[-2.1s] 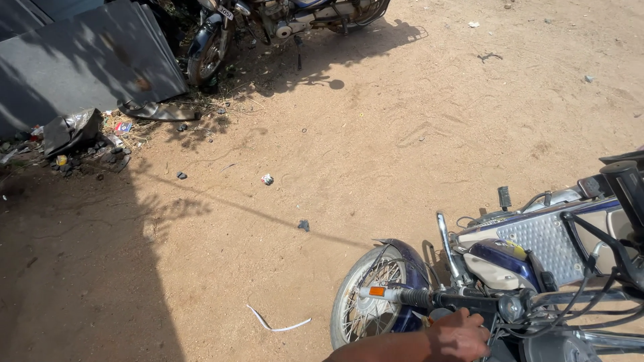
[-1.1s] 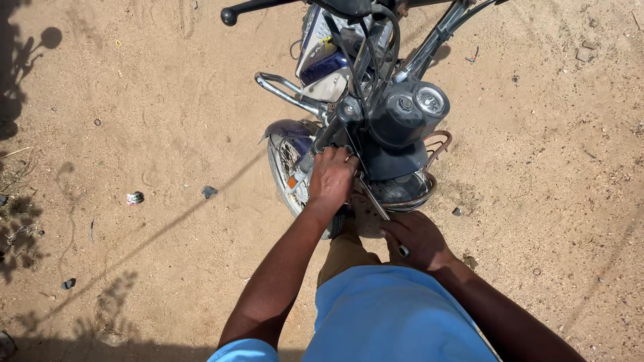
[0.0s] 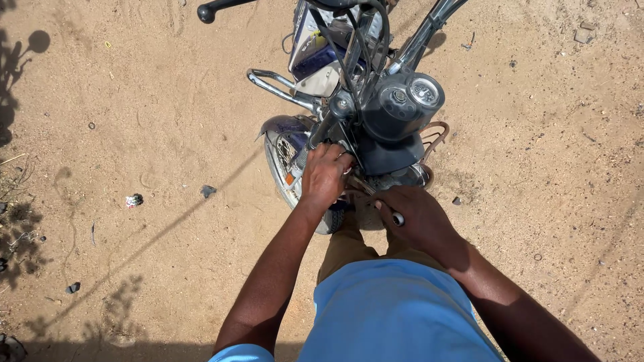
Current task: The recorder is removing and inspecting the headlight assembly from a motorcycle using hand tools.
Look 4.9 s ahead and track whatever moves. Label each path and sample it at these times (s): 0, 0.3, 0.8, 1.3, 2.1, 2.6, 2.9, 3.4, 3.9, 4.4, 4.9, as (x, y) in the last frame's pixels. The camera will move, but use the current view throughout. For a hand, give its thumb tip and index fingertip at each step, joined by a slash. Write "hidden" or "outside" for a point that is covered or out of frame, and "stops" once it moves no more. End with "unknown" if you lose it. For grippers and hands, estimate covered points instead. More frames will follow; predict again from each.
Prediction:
steel ring wrench: (374, 196) (381, 212) (468, 207) (410, 239) (410, 235) (411, 237) (414, 233) (413, 233) (442, 233) (516, 185) (477, 174)
maroon cloth rag: hidden hidden (345, 180) (348, 204) (346, 201) (358, 212) hidden hidden hidden (366, 211) (310, 135)
rusty metal headlight guard: (430, 166) (430, 166) (405, 199) (394, 200) (394, 200) (394, 203) (390, 201) (386, 204) (399, 206) stops
left hand: (339, 171)/(349, 160) (336, 172)/(348, 161) (354, 177)/(351, 167) (344, 172)/(337, 174) (350, 173)/(339, 172) (354, 183)/(338, 175) (353, 201)/(353, 193) (359, 197)/(352, 194) (363, 197)/(354, 196) (376, 201)/(363, 187) (315, 90)/(234, 95)
right hand: (377, 206)/(375, 197) (388, 238)/(383, 220) (442, 195)/(429, 190) (428, 180)/(409, 192) (409, 186)/(396, 194) (414, 186)/(395, 200) (411, 186)/(393, 200) (406, 190)/(395, 198) (449, 183)/(429, 189) (533, 180)/(513, 188) (486, 197)/(478, 191)

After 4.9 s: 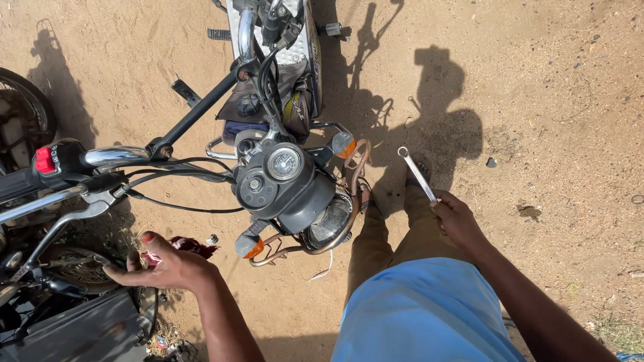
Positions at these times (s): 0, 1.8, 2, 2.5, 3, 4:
blue motorcycle with handlebar and speedometer: (270, 163) (231, 164) (219, 164) (241, 157) (248, 146) (243, 140)
steel ring wrench: (421, 179) (458, 99) (448, 129) (470, 136) (315, 212) (301, 193)
maroon cloth rag: (186, 248) (123, 150) (144, 229) (247, 279) (203, 257) (215, 257)
round headlight with wires: (329, 223) (329, 223) (329, 223) (249, 239) (238, 237) (250, 230)
rusty metal headlight guard: (330, 244) (330, 244) (330, 244) (249, 259) (238, 255) (244, 250)
left hand: (156, 230)/(112, 255) (85, 131)/(91, 132) (152, 211)/(135, 201) (229, 247)/(198, 251) (211, 254)/(187, 249) (224, 253)/(196, 252)
right hand: (432, 205)/(429, 196) (433, 92)/(428, 102) (422, 123)/(417, 134) (428, 152)/(435, 142) (327, 206)/(320, 206) (307, 186)/(298, 186)

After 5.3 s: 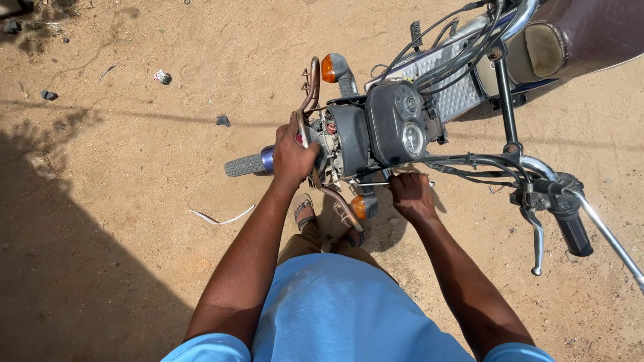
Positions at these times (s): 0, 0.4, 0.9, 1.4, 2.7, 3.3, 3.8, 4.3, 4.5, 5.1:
blue motorcycle with handlebar and speedometer: (411, 119) (411, 111) (412, 122) (410, 121) (395, 106) (390, 105) (407, 114) (403, 117) stops
steel ring wrench: (385, 184) (382, 184) (388, 193) (386, 186) (393, 193) (392, 193) (395, 193) (389, 191) (385, 189) (345, 221)
maroon cloth rag: (300, 139) (298, 123) (300, 143) (299, 144) hidden hidden (339, 170) (332, 133) (335, 129) (348, 169)
round headlight with wires: (316, 151) (316, 137) (314, 149) (313, 148) (316, 143) (312, 140) stops
rusty metal headlight guard: (307, 156) (306, 139) (306, 151) (305, 148) (302, 131) (297, 128) (295, 139) stops
left hand: (315, 149)/(288, 116) (312, 138)/(290, 104) (314, 151)/(288, 117) (314, 152)/(287, 116) (346, 159)/(304, 118) (340, 156)/(307, 116) (355, 136)/(320, 137) (355, 133)/(329, 131) (354, 130)/(328, 126) (358, 137)/(336, 134)
right hand: (399, 190)/(392, 180) (387, 184)/(386, 182) (399, 198)/(390, 196) (394, 187)/(398, 186) (400, 194)/(404, 201) (399, 193)/(404, 201) (400, 193)/(399, 203) (395, 191)/(390, 200) (390, 191)/(386, 199) (348, 214)/(344, 214)

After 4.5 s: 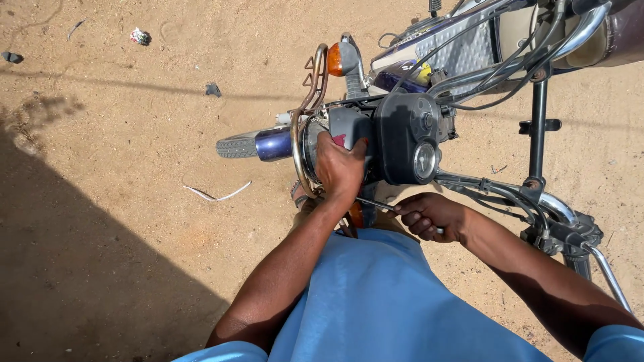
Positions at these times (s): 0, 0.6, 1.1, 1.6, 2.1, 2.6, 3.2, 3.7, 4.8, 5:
blue motorcycle with handlebar and speedometer: (421, 131) (415, 133) (409, 137) (412, 135) (412, 135) (413, 136) (407, 138) (409, 142) (402, 135) (402, 140)
steel ring wrench: (390, 208) (347, 241) (385, 218) (391, 211) (368, 221) (388, 236) (382, 216) (383, 206) (383, 212) (370, 224)
maroon cloth rag: (340, 142) (353, 187) (328, 194) (342, 198) (348, 198) (347, 199) (343, 201) (348, 203) stops
left hand: (361, 144)/(331, 137) (365, 152)/(341, 148) (363, 161)/(321, 141) (368, 166)/(339, 148) (365, 163)/(334, 146) (369, 168)/(332, 143) (370, 167)/(339, 144) (374, 168)/(343, 147) (363, 163)/(317, 146) (362, 161)/(319, 146)
right hand: (396, 211)/(391, 219) (351, 234)/(346, 235) (392, 222)/(397, 232) (396, 206)/(391, 210) (368, 221)/(367, 221) (384, 239)/(379, 241) (395, 216)/(381, 220) (395, 210)/(381, 214) (391, 219)/(377, 222) (369, 223)/(367, 225)

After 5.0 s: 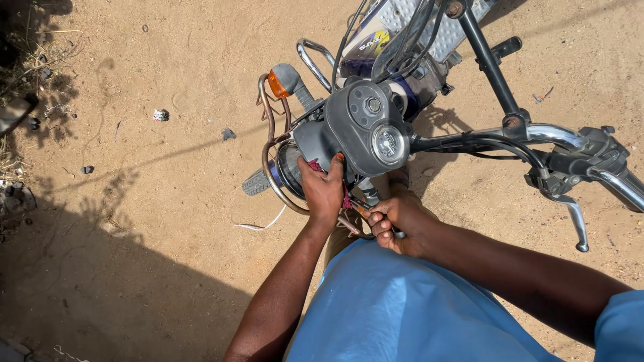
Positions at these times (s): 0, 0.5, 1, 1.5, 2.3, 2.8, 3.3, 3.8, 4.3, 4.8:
blue motorcycle with handlebar and speedometer: (377, 119) (380, 118) (370, 110) (359, 110) (373, 114) (383, 106) (381, 121) (386, 113) stops
steel ring wrench: (370, 213) (321, 233) (396, 241) (361, 226) (326, 219) (356, 214) (372, 221) (394, 240) (383, 247) (356, 235)
maroon cloth rag: (344, 196) (333, 198) (333, 202) (329, 205) (335, 205) (339, 192) (331, 203) (314, 219) (296, 199) (312, 206)
round headlight with wires: (291, 169) (291, 169) (291, 169) (291, 169) (291, 169) (291, 169) (291, 169) (291, 169) (302, 194) (319, 189)
left hand: (339, 157)/(299, 156) (338, 160)/(296, 156) (346, 174)/(313, 149) (341, 172)/(308, 152) (349, 172)/(320, 148) (355, 169)/(332, 144) (352, 169)/(340, 151) (322, 191)/(309, 172) (298, 197)/(287, 183) (318, 198)/(310, 189)
right hand: (370, 213)/(368, 216) (309, 236)/(310, 245) (389, 247)/(385, 253) (353, 234)/(351, 235) (303, 229)/(315, 224) (341, 221)/(338, 219) (363, 226)/(360, 222) (387, 247)/(386, 239) (374, 249)/(383, 260) (347, 219)/(346, 220)

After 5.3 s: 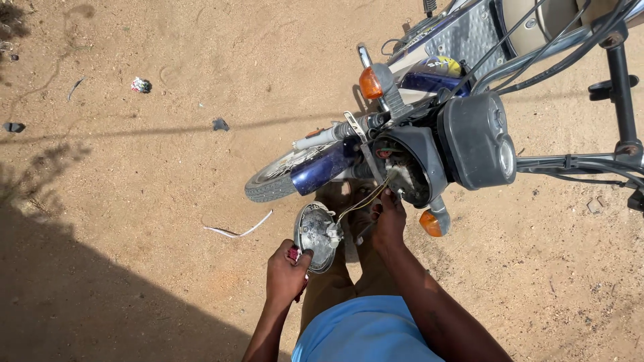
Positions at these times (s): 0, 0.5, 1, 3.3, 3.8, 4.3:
maroon cloth rag: (295, 256) (301, 256) (298, 261) hidden outside outside
round headlight with wires: (317, 237) (323, 239) (322, 245) outside outside outside
left hand: (309, 252)/(302, 254) (315, 256)/(308, 256) (310, 262)/(303, 261) outside outside outside
right hand: (388, 190)/(381, 190) (394, 180)/(385, 176) (384, 190)/(381, 196) unknown

